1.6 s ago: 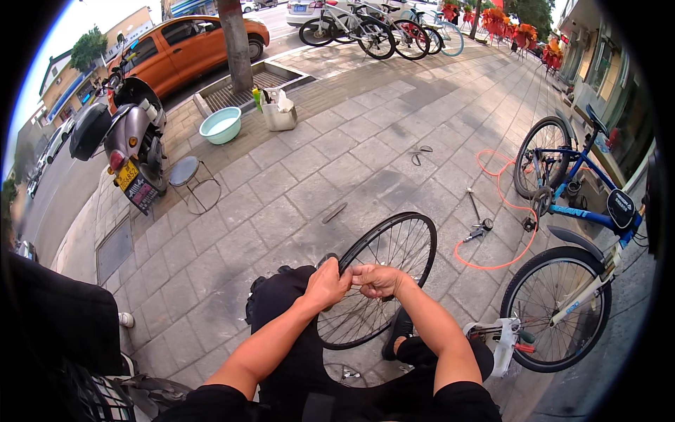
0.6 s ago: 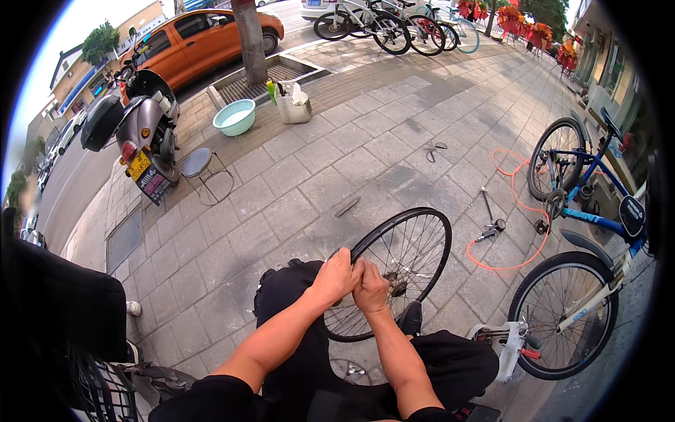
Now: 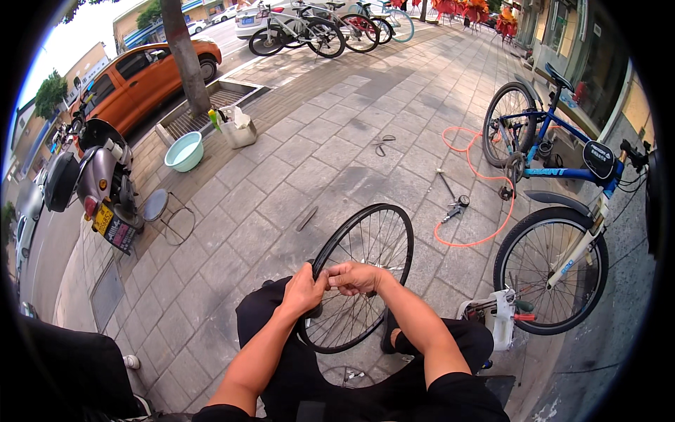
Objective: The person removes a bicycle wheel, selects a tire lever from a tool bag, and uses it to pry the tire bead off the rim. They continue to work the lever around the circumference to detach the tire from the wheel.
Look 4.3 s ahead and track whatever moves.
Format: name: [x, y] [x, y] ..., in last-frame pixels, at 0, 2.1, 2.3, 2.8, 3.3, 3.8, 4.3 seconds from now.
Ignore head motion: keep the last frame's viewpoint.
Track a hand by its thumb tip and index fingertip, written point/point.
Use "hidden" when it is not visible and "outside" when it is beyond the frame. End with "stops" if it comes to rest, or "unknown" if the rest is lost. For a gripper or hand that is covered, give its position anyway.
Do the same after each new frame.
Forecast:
black spoked bicycle wheel without tire: [356, 279] [379, 281] stops
left hand: [326, 273]/[311, 280] [349, 282]/[333, 279] [352, 290]/[345, 272] [344, 282]/[336, 259] [349, 283]/[335, 264] [349, 284]/[338, 269] [349, 286]/[340, 263]
right hand: [329, 280]/[322, 282] [350, 274]/[341, 285] [347, 275]/[346, 288] [349, 271]/[342, 283] [348, 273]/[341, 286] [357, 274]/[345, 286] [347, 269]/[345, 284]

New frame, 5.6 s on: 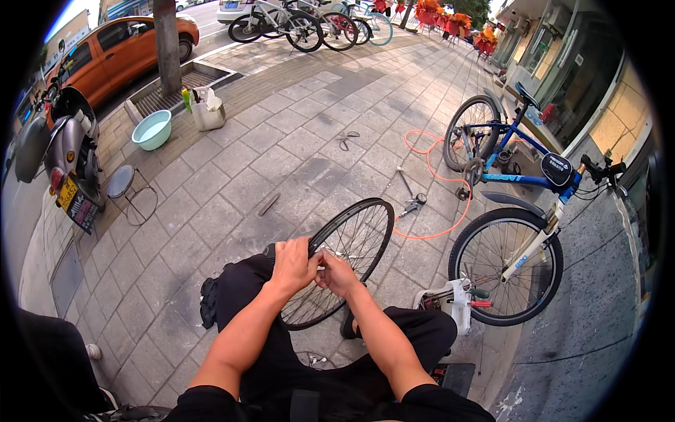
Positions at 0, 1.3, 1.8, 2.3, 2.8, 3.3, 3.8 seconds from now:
small red spoke wrench: hidden [309, 242] [312, 243] [295, 250] [292, 247] hidden hidden
left hand: [318, 257]/[310, 240] [298, 257]/[293, 235] [291, 260]/[294, 232] [285, 258]/[286, 228] [294, 252]/[285, 230] [310, 255]/[299, 234] [306, 254]/[295, 235]
right hand: [323, 248]/[315, 260] [314, 241]/[310, 241] [317, 246]/[317, 254] [302, 250]/[299, 252] [298, 253]/[292, 246] [316, 249]/[308, 248] [312, 253]/[306, 246]

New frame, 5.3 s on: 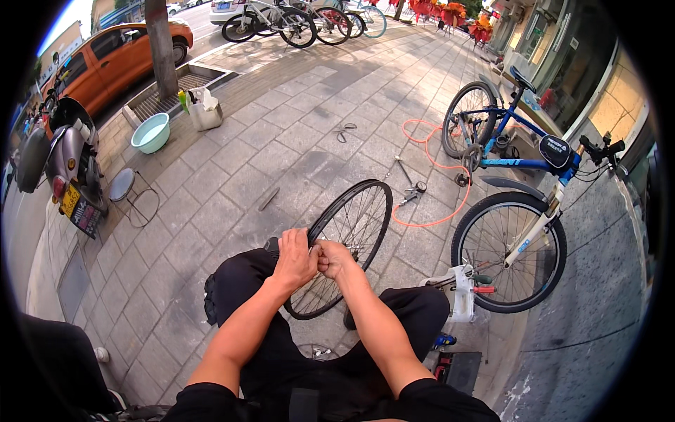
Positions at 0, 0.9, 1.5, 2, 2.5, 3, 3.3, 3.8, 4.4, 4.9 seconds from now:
black spoked bicycle wheel without tire: [343, 248] [332, 250] [333, 249] [331, 248] [327, 254] [322, 252] [322, 253] [318, 252] [313, 262] [310, 266]
small red spoke wrench: hidden hidden hidden [306, 241] [301, 229] [296, 244] [291, 245] [302, 239] hidden hidden
left hand: [314, 247]/[306, 229] [310, 247]/[299, 232] [310, 244]/[300, 234] [303, 259]/[294, 235] [292, 253]/[291, 226] [283, 250]/[280, 221] [282, 251]/[278, 221] [298, 243]/[285, 221] [309, 244]/[295, 224] [303, 251]/[288, 230]
right hand: [314, 239]/[314, 245] [313, 241]/[314, 249] [317, 243]/[309, 247] [306, 236]/[306, 240] [309, 229]/[303, 234] [301, 244]/[301, 244] [298, 245]/[295, 245] [306, 242]/[302, 237] [315, 239]/[309, 234] [309, 249]/[298, 254]

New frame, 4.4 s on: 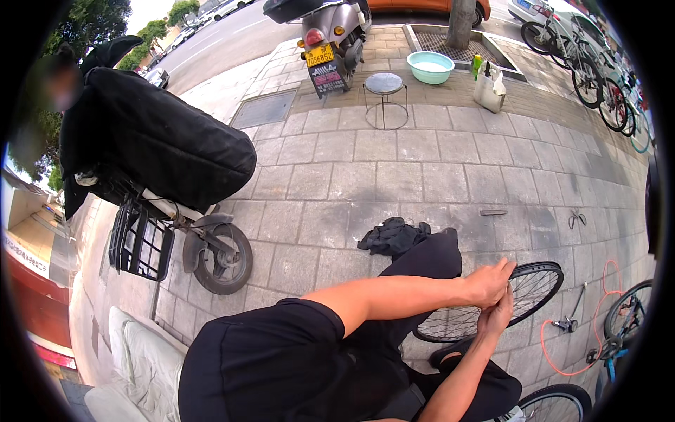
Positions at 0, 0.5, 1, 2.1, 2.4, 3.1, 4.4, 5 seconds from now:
black spoked bicycle wheel without tire: [489, 303] [487, 304] [491, 330] [502, 317] [497, 320] [497, 325] [489, 329] [490, 328]
left hand: [503, 288]/[510, 263] [496, 290]/[504, 263] [499, 331]/[515, 302] [503, 313]/[515, 296] [501, 314]/[509, 295] [508, 315]/[511, 301] [498, 320]/[503, 308] [499, 319]/[506, 306]
right hand: [505, 288]/[504, 278] [496, 290]/[486, 284] [511, 317]/[501, 309] [511, 302]/[505, 313] [504, 315]/[503, 310] [511, 301]/[505, 312] [509, 314]/[498, 313] [508, 312]/[502, 318]

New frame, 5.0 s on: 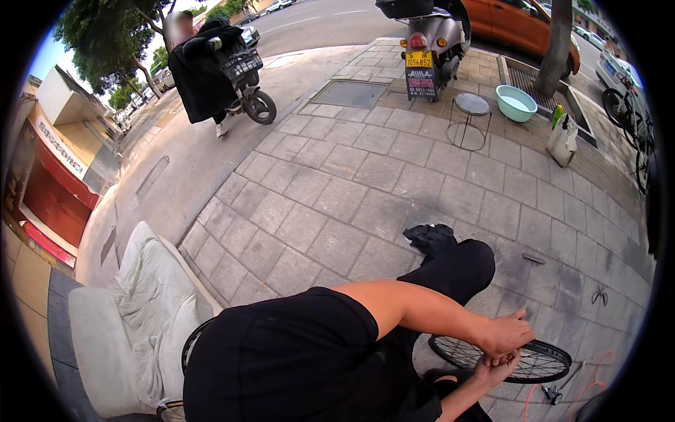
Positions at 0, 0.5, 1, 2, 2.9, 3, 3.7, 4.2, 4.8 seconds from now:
black spoked bicycle wheel without tire: [501, 358] [501, 353] [501, 357] [516, 359] [518, 355] [517, 357] [513, 348] [515, 337] [515, 335]
small red spoke wrench: hidden hidden hidden hidden hidden hidden [534, 337] [521, 306] [524, 300]
left hand: [512, 352]/[522, 341] [512, 351]/[525, 337] [516, 356]/[526, 344] [516, 345]/[528, 331] [521, 337]/[535, 318] [521, 338]/[536, 318] [518, 316]/[529, 308] [534, 283]/[534, 291] [526, 299]/[531, 291]
right hand: [521, 350]/[514, 352] [521, 343]/[515, 347] [525, 352]/[517, 347] [518, 341]/[508, 344] [523, 340]/[507, 337] [524, 340]/[510, 337] [538, 342]/[521, 340] [521, 314]/[515, 305] [526, 305]/[519, 302]

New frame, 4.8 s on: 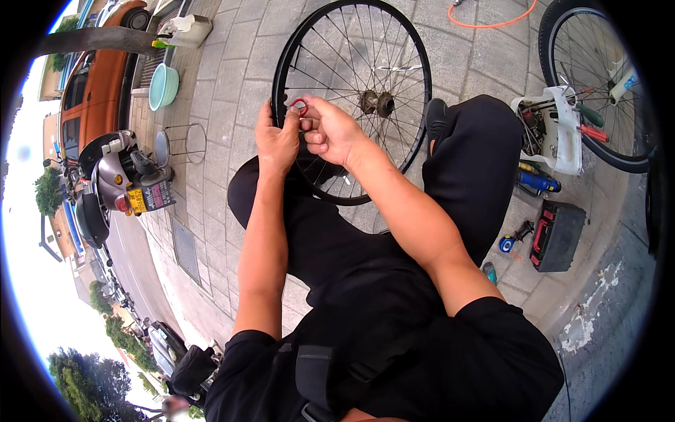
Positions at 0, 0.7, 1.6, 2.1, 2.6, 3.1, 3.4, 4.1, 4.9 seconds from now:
black spoked bicycle wheel without tire: [352, 101] [353, 100] [356, 101] [353, 101] [357, 102] [353, 105] [353, 105] [349, 106] [344, 126]
small red spoke wrench: [299, 107] [291, 108] [292, 124] [294, 118] [292, 121] [294, 115] [293, 117] [301, 114] [308, 119]
left hand: [295, 107]/[289, 97] [291, 111]/[286, 105] [284, 118]/[280, 119] [283, 119]/[275, 116] [287, 121]/[278, 116] [292, 119]/[281, 112] [298, 120]/[283, 112] [288, 108]/[286, 123] [291, 140]/[280, 117]
right hand: [307, 100]/[302, 114] [300, 106]/[297, 124] [291, 111]/[293, 128] [298, 108]/[299, 128] [292, 111]/[297, 124] [300, 107]/[302, 125] [301, 109]/[304, 126] [302, 119]/[304, 120] [314, 115]/[315, 116]

